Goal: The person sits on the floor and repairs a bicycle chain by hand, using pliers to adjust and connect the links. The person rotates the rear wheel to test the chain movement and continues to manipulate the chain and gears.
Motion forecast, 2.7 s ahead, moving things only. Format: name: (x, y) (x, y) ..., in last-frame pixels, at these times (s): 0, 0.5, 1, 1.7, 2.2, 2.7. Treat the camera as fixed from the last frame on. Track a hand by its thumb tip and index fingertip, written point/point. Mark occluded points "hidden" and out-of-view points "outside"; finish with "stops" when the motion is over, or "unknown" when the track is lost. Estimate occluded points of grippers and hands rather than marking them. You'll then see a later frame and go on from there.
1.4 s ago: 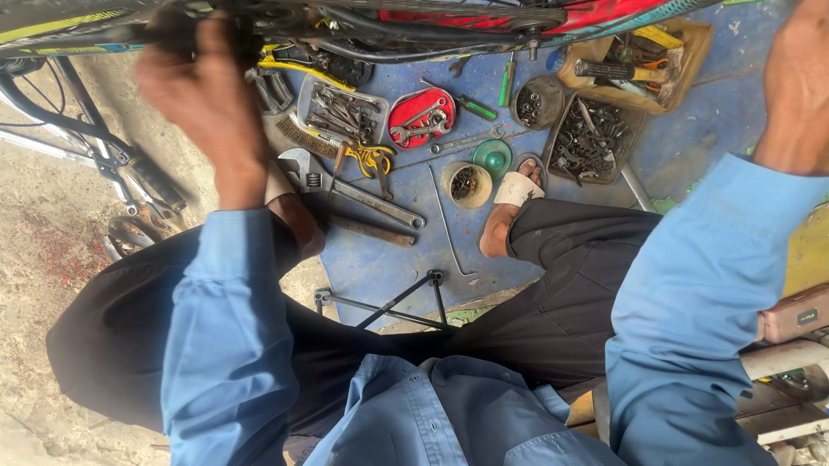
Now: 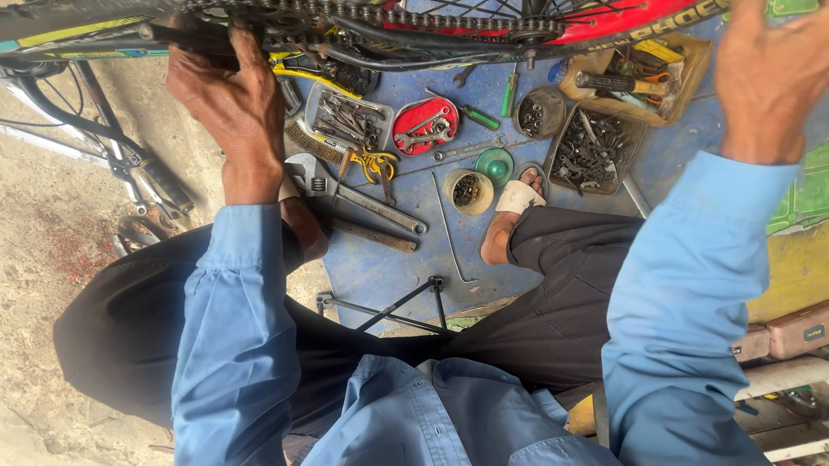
black bicycle pedal crank: (197, 38) (195, 42) (279, 50) (313, 188) stops
bicycle rear wheel with red rim: (544, 23) (546, 11) outside (592, 25) (529, 7) (529, 7)
bicycle chain: (421, 19) (404, 21) (400, 27) (436, 161) (423, 154) (410, 129)
left hand: (240, 21)/(230, 25) (237, 31)/(212, 30) (330, 49)/(346, 43) (461, 157)/(462, 171) (466, 143)/(433, 118) (419, 104)/(421, 101)

